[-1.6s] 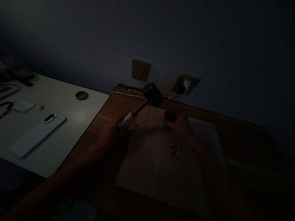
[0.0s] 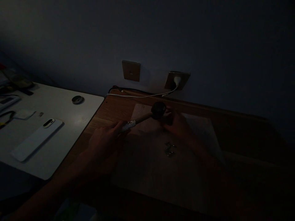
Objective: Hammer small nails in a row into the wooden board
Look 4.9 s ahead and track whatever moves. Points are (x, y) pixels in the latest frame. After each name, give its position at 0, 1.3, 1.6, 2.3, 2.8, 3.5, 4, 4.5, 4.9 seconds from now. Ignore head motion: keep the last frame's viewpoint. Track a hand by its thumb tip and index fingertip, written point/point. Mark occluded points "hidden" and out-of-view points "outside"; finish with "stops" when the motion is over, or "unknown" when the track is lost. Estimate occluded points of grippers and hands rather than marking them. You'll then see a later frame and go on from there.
black rubber mallet with wooden handle: (146, 117) (142, 112) (142, 113) (147, 116) (147, 113) (141, 110) (142, 112) (146, 114) (155, 118)
left hand: (126, 132)/(125, 126) (128, 130)/(126, 126) (128, 130)/(127, 126) (129, 132)/(128, 124) (130, 130)/(127, 123) (128, 129)/(126, 125) (128, 129)/(127, 125) (130, 130)/(129, 123) (138, 131)/(137, 123)
right hand: (160, 122)/(162, 109) (162, 116)/(160, 115) (163, 118)/(158, 115) (161, 120)/(162, 112) (176, 143)/(168, 140) (171, 121)/(165, 115) (167, 120)/(162, 114) (166, 120)/(165, 109) (181, 128)/(179, 119)

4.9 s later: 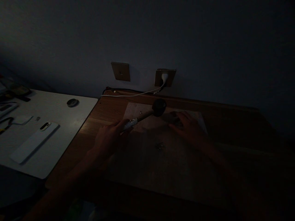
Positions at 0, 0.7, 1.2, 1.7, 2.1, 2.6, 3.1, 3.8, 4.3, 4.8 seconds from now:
black rubber mallet with wooden handle: (146, 115) (130, 106) (133, 108) (134, 108) (134, 109) (134, 109) (136, 109) (151, 111) (138, 107) (142, 109)
small metal nail: hidden hidden (165, 126) (155, 126) (166, 115) stops
left hand: (129, 129)/(129, 121) (120, 123)/(117, 118) (121, 124)/(119, 120) (121, 124)/(120, 120) (122, 125)/(120, 120) (122, 126)/(120, 121) (122, 126)/(121, 120) (135, 125)/(132, 118) (126, 125)/(124, 120) (128, 128)/(126, 121)
right hand: (170, 123)/(168, 115) (159, 146)/(155, 146) (167, 129)/(167, 129) (162, 131)/(153, 131) (168, 117)/(165, 116) (167, 118)/(162, 116) (165, 116)/(162, 113) (179, 129)/(174, 125) (161, 144)/(155, 144) (174, 117)/(171, 114)

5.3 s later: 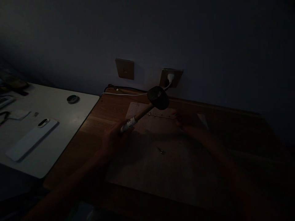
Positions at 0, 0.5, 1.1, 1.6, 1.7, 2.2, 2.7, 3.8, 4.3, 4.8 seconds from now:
black rubber mallet with wooden handle: (146, 110) (147, 111) (147, 112) (164, 115) (164, 115) (157, 111) (157, 114) (159, 113) (159, 114) (163, 117)
small metal nail: hidden hidden hidden hidden hidden hidden hidden (181, 129) (184, 119) (183, 120)
left hand: (131, 127)/(129, 121) (131, 128)/(129, 121) (131, 128)/(130, 122) (145, 128)/(145, 120) (146, 127)/(146, 121) (142, 126)/(139, 119) (141, 128)/(140, 121) (141, 129)/(140, 121) (141, 128)/(140, 122) (144, 130)/(145, 122)
right hand: (176, 120)/(170, 115) (176, 119)/(172, 115) (175, 120)/(172, 114) (174, 122)/(177, 115) (178, 123)/(181, 114) (171, 149)/(158, 147) (164, 152)/(159, 155) (181, 129)/(178, 128) (183, 120)/(182, 120) (180, 120)/(181, 117)

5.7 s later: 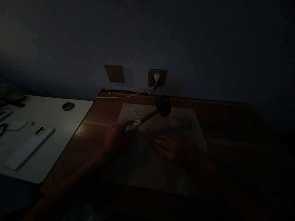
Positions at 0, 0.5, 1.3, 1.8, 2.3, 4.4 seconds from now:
black rubber mallet with wooden handle: (149, 115) (149, 115) (150, 116) (150, 116) (161, 112) (159, 140)
small metal nail: hidden (168, 135) (181, 118) hidden hidden (182, 116)
left hand: (134, 129)/(135, 123) (133, 130)/(134, 123) (133, 130)/(134, 124) (133, 131)/(135, 124) (142, 126)/(142, 119) (118, 145)/(119, 135)
right hand: (161, 147)/(153, 147) (172, 137)/(165, 137) (183, 119)/(180, 118) unknown

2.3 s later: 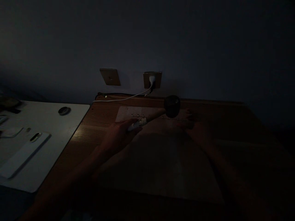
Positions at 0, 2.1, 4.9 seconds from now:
black rubber mallet with wooden handle: (156, 115) (155, 143) (155, 143)
pale wooden board: (153, 150) (153, 150) (209, 141)
left hand: (139, 129)/(138, 122) (114, 149)/(116, 138) (168, 162)/(176, 150)

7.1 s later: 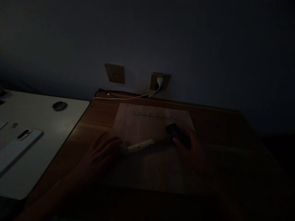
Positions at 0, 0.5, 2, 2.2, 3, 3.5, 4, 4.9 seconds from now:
black rubber mallet with wooden handle: (158, 141) (176, 146) (174, 148) stops
left hand: (112, 157)/(123, 151) (135, 165)/(140, 162) (128, 113)/(132, 112) (129, 113)/(132, 114) (130, 112)/(131, 115) (132, 111)/(132, 114) (135, 111)/(136, 112) (137, 112)/(138, 115)
right hand: (174, 136)/(178, 128) (192, 138)/(199, 129) (178, 114)/(176, 117) (178, 115)/(177, 119) (179, 118)/(178, 121) (177, 117)/(175, 119) (173, 118)/(169, 116) (171, 117)/(168, 118)

